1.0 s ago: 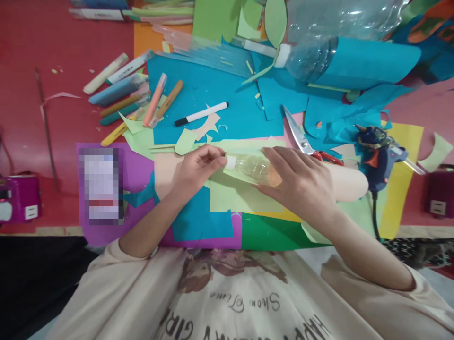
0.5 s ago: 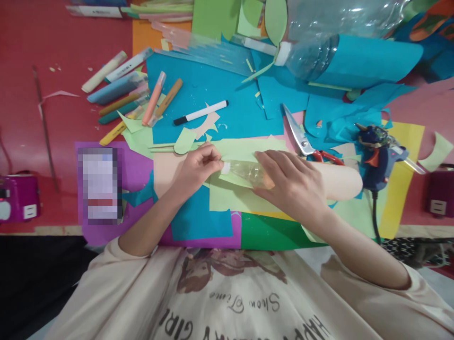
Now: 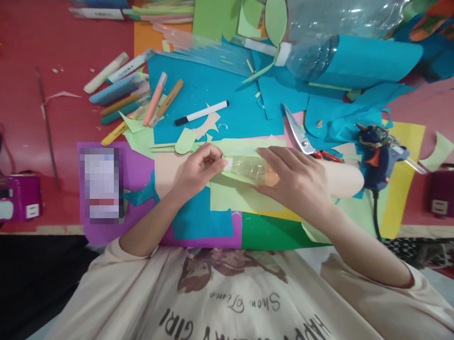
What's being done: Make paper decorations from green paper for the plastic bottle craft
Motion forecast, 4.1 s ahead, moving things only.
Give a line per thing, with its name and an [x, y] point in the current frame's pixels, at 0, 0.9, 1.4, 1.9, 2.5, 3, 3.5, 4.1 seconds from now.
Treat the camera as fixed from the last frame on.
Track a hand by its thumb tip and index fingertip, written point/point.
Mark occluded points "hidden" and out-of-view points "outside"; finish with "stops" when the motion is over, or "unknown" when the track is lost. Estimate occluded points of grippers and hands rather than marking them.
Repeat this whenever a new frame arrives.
clear plastic bottle wrapped in peach paper: [294, 174] [293, 176] [294, 175] [281, 185] [281, 183] [298, 159] [289, 74] [270, 79]
light green paper strip: [227, 157] [228, 160] [229, 159] [225, 164] [225, 163] [222, 152] [235, 153] [232, 156]
white marker with black cap: [202, 112] [202, 112] [202, 112] [202, 112] [202, 112] [202, 112] [202, 112] [193, 99]
left hand: [227, 161]/[215, 168] [230, 165]/[215, 158] [225, 162]/[235, 157] [218, 143]/[243, 149] [219, 146]/[241, 142] [219, 147]/[212, 145] [226, 160]/[233, 144] [238, 167]/[237, 154]
right hand: [253, 177]/[257, 153] [256, 179]/[255, 156] [256, 179]/[260, 154] [244, 187]/[244, 164] [245, 185]/[244, 162] [255, 167]/[266, 122] [240, 99]/[224, 55] [198, 100]/[190, 100]

